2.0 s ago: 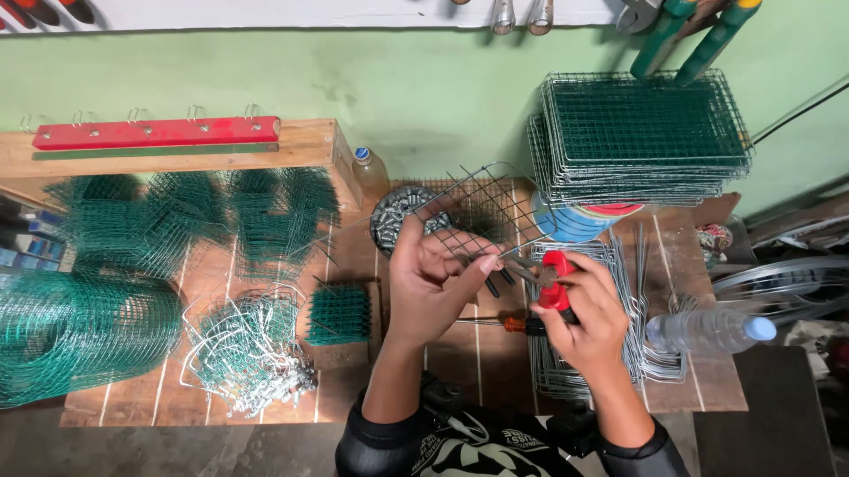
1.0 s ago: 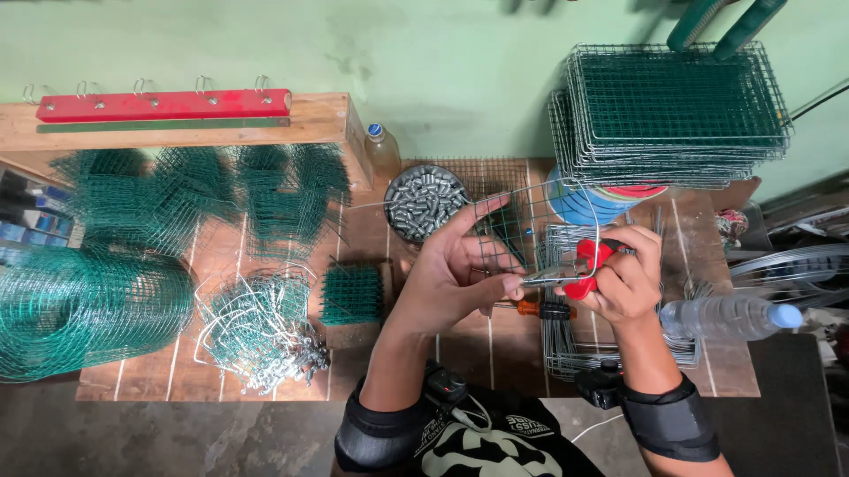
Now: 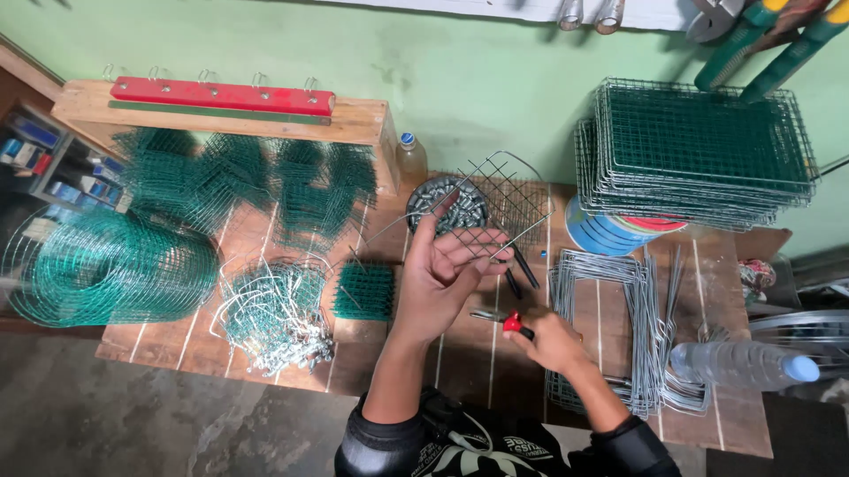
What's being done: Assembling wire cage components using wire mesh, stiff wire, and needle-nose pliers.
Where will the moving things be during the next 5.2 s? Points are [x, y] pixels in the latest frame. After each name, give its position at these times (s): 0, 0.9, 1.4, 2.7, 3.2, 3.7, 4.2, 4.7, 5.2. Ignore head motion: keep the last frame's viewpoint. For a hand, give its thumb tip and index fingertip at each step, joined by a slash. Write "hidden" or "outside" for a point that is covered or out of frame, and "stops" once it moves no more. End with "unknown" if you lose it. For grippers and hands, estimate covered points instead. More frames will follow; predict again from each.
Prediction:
small mesh piece with bent wire frame: [488, 212] [469, 241] [479, 255] [495, 230] [503, 231] [507, 217] [499, 214] [497, 212] [505, 231]
red-handled needle-nose pliers: [509, 322] [484, 347] stops
left hand: [482, 260]/[455, 194] [465, 279]/[434, 225] [479, 295]/[462, 241] [463, 254]/[456, 244] [470, 265]/[467, 249] [461, 264]/[448, 230] [462, 265]/[458, 246] [463, 260]/[462, 244] [455, 263]/[464, 257]
right hand: [507, 333]/[517, 325] [495, 333]/[497, 327] [519, 257]/[505, 271] [523, 251]/[514, 266] [535, 245]/[526, 264] [529, 258]/[522, 244] [530, 256]/[528, 242] [537, 254]/[533, 237] [545, 259]/[529, 261]

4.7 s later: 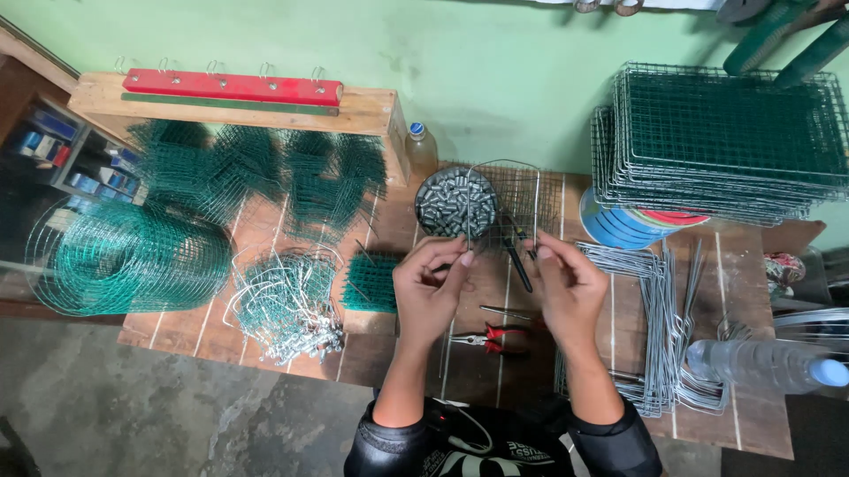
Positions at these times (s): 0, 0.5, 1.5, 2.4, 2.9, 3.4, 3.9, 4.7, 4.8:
small mesh piece with bent wire frame: [504, 207] [512, 227] [514, 225] [510, 219] [507, 219] [528, 219] [529, 224] [534, 242] [533, 241]
left hand: [468, 256]/[467, 240] [460, 259]/[470, 253] [469, 252]/[467, 253] [467, 248]/[461, 245] [469, 253]/[464, 259] [487, 255]/[481, 247] [493, 261]/[487, 260] [494, 273]/[489, 268] [491, 271]/[486, 268]
right hand: [545, 250]/[542, 233] [553, 255]/[538, 257] [538, 258]/[536, 261] [523, 260]/[521, 253] [527, 258]/[526, 256] [549, 261]/[561, 244] [579, 265]/[571, 251] [565, 268]/[560, 270] [568, 267]/[560, 268]

